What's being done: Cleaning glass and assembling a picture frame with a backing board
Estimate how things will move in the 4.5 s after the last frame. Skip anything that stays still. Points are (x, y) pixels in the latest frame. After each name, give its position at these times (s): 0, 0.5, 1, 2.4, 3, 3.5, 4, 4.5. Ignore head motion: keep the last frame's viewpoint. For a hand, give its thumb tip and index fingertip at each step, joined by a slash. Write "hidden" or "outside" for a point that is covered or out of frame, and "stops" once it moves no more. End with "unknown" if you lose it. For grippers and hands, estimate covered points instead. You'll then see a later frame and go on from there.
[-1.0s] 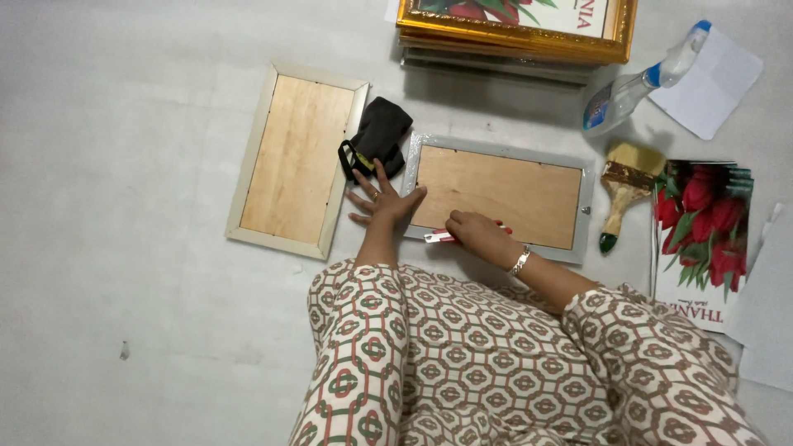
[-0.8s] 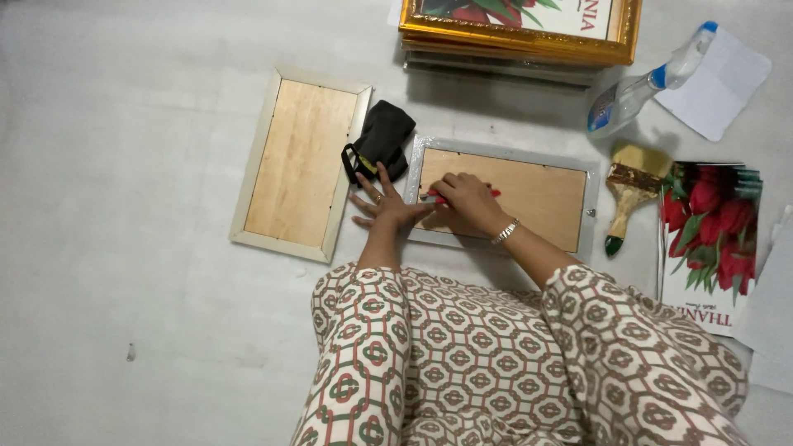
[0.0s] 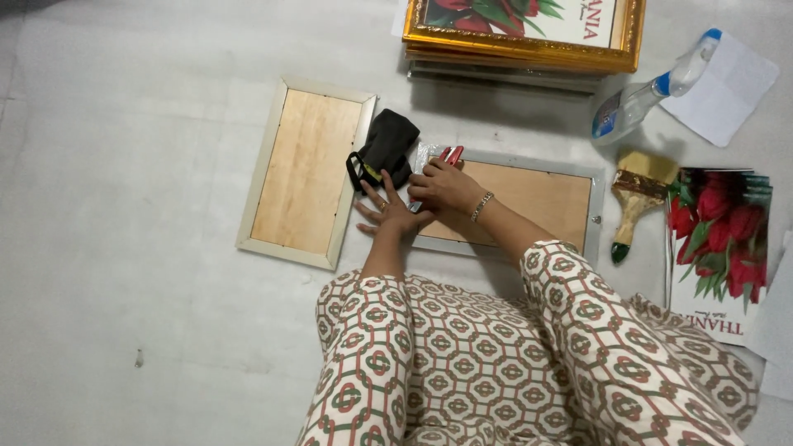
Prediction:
red utility knife: (444, 162) (489, 192) (595, 212) (598, 222) (587, 222) stops
wooden backing board: (508, 207) (508, 207) (508, 207) (508, 207) (508, 207) (505, 203) (500, 197) (499, 193)
left hand: (430, 217)/(382, 171) (425, 193)/(376, 170) (399, 184)/(364, 164) (431, 199)/(415, 177) (461, 218)/(421, 171) (467, 234)/(424, 172) (461, 243)/(437, 174) (464, 241)/(443, 176)
right hand: (420, 190)/(413, 188) (479, 206)/(484, 182) (589, 212)/(591, 196) (585, 229)/(592, 228) (583, 207)/(595, 224) (585, 202)/(598, 224) (581, 198)/(584, 223) (566, 213)/(574, 222)

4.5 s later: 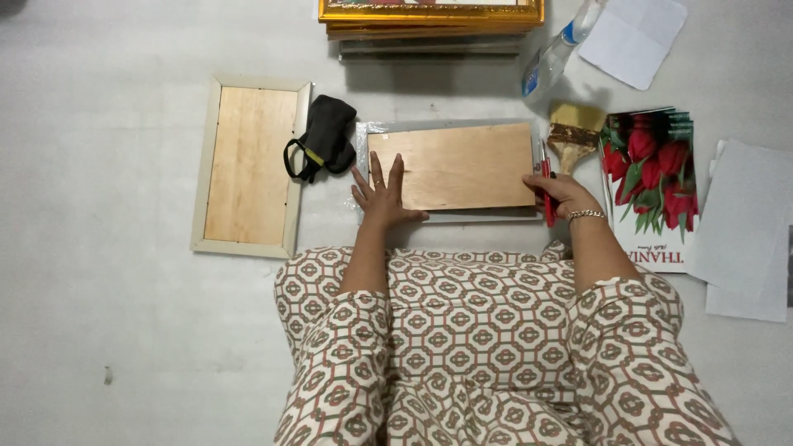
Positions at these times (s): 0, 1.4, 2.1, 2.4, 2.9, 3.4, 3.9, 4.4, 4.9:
red utility knife: (546, 188) (549, 146) (547, 147) (548, 148) (535, 166) (523, 162) (468, 186) (641, 141) (599, 157)
wooden backing board: (452, 166) (447, 103) (433, 64) (435, 73) stops
clear plastic film: hidden (434, 171) (434, 171) (434, 171) (434, 171) (435, 182) (458, 204) (600, 156) (583, 172)
left hand: (428, 219)/(399, 157) (370, 108)/(375, 104) (353, 67)/(333, 21) (370, 132)/(345, 111) (385, 190)/(358, 169) (410, 194)/(407, 175) (449, 197)/(447, 190) (390, 169)/(386, 162) (387, 170)/(382, 162)
right hand: (524, 178)/(534, 186) (532, 133)/(544, 134) (529, 144)/(533, 143) (537, 161)/(542, 153) (531, 181)/(543, 170) (517, 178)/(522, 163) (459, 203)/(459, 183) (614, 153)/(646, 148) (583, 167)/(614, 153)

